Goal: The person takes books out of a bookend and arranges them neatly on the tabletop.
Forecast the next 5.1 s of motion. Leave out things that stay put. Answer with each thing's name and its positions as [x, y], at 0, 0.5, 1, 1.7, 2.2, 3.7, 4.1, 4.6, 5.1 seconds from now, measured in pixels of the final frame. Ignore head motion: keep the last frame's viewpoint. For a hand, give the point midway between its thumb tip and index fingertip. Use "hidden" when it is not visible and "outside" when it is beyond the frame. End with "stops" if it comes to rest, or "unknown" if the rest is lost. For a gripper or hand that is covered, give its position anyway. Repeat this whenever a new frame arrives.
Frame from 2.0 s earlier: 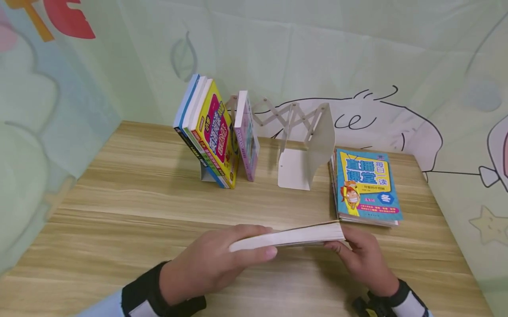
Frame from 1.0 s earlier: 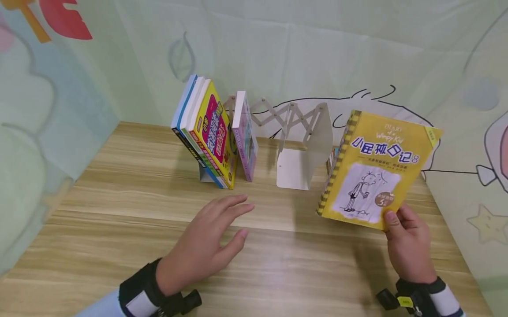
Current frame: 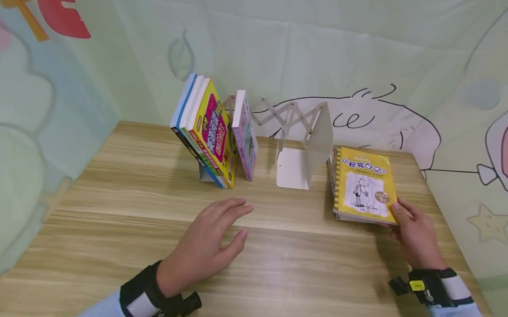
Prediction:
purple book with whale cover: [245, 135] [245, 135] [245, 135] [245, 135] [245, 135] [247, 137] [244, 149] [255, 177] [275, 207]
left hand: [242, 219] [240, 219] [240, 215] [239, 213] [240, 211] [243, 146] [236, 152] [235, 178] [243, 218]
right hand: [384, 199] [379, 199] [369, 199] [307, 210] [290, 224] [296, 226] [296, 225] [298, 225] [302, 215]

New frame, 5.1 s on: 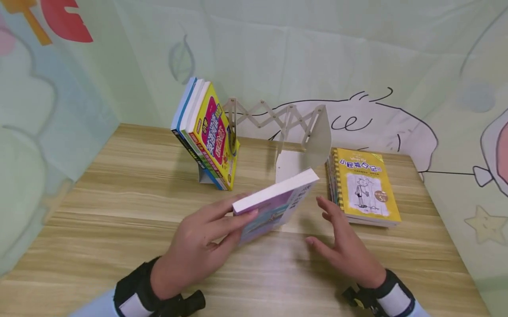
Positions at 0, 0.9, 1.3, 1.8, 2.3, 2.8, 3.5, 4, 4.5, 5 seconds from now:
purple book with whale cover: [274, 208] [292, 233] [302, 223] [358, 183] [370, 179] [365, 184] stops
left hand: [242, 219] [248, 249] [247, 240] [242, 236] [242, 234] [244, 236] [243, 229] [240, 203] [249, 190] [249, 184]
right hand: [301, 217] [296, 239] [311, 228] [365, 197] [386, 191] [380, 187] [377, 188] [326, 194] [288, 195] [277, 195]

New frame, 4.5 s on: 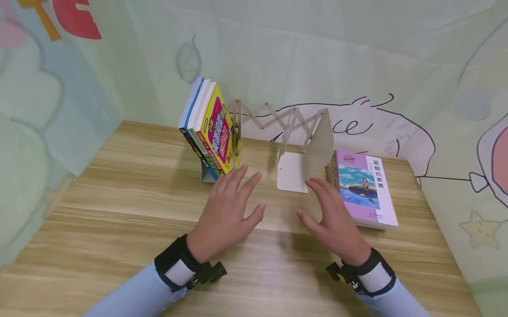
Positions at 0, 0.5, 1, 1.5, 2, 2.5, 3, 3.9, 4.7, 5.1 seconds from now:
yellow and pink English workbook: [219, 133] [219, 133] [219, 133] [219, 133] [228, 135] [231, 135] [230, 135] [222, 138] [267, 193] [298, 228]
left hand: [253, 189] [253, 184] [238, 157] [211, 135] [218, 148] [222, 147] [222, 151] [206, 169] [227, 240] [250, 264]
right hand: [291, 196] [279, 195] [277, 198] [278, 200] [279, 200] [279, 204] [280, 205] [285, 204] [290, 204] [297, 209]

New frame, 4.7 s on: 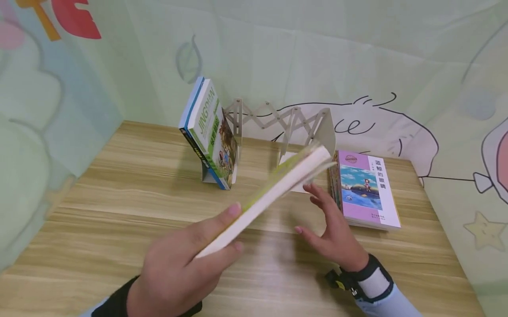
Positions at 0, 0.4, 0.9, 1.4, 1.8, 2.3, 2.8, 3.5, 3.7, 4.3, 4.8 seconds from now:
yellow and pink English workbook: [268, 195] [300, 231] [291, 228] [277, 222] [270, 236] [267, 241] stops
left hand: [227, 243] [250, 267] [249, 243] [239, 213] [238, 216] [241, 225] [241, 221] [223, 186] [206, 153] [211, 145] [203, 150]
right hand: [292, 205] [299, 210] [293, 229] [291, 234] [286, 242] [282, 247] [290, 225] [283, 217] [283, 218] [284, 220] [284, 223]

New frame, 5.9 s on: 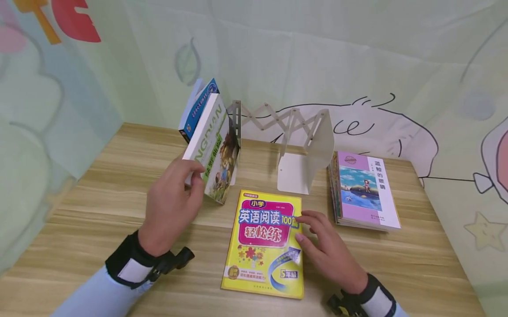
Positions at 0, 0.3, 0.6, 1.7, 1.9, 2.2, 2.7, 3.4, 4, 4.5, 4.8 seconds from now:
white and green Wizard of Oz book: [214, 148] [204, 158] [211, 169] [269, 237] [268, 234] [267, 231] [267, 238] stops
blue book with rabbit cover: [198, 111] [198, 111] [198, 111] [198, 111] [198, 111] [198, 111] [198, 111] [198, 111] [198, 111] [198, 111] [212, 135]
left hand: [190, 172] [169, 187] [166, 208] [224, 238] [221, 219] [209, 200] [213, 200] [228, 203] [245, 200] [191, 147] [190, 132]
right hand: [285, 225] [287, 223] [286, 222] [281, 250] [281, 248] [282, 245] [280, 247] [292, 234] [293, 207] [290, 212] [291, 213]

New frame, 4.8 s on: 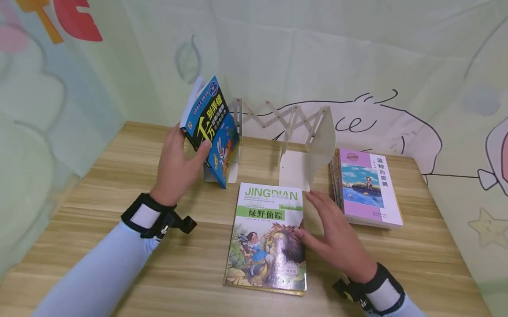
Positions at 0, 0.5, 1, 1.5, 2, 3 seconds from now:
blue book with rabbit cover: [212, 132] [210, 135] [206, 151] [218, 162] [275, 238] hidden
left hand: [191, 130] [186, 134] [174, 144] [170, 175] [217, 233] unknown
right hand: [292, 210] [295, 211] [295, 214] [295, 214] [288, 230] unknown

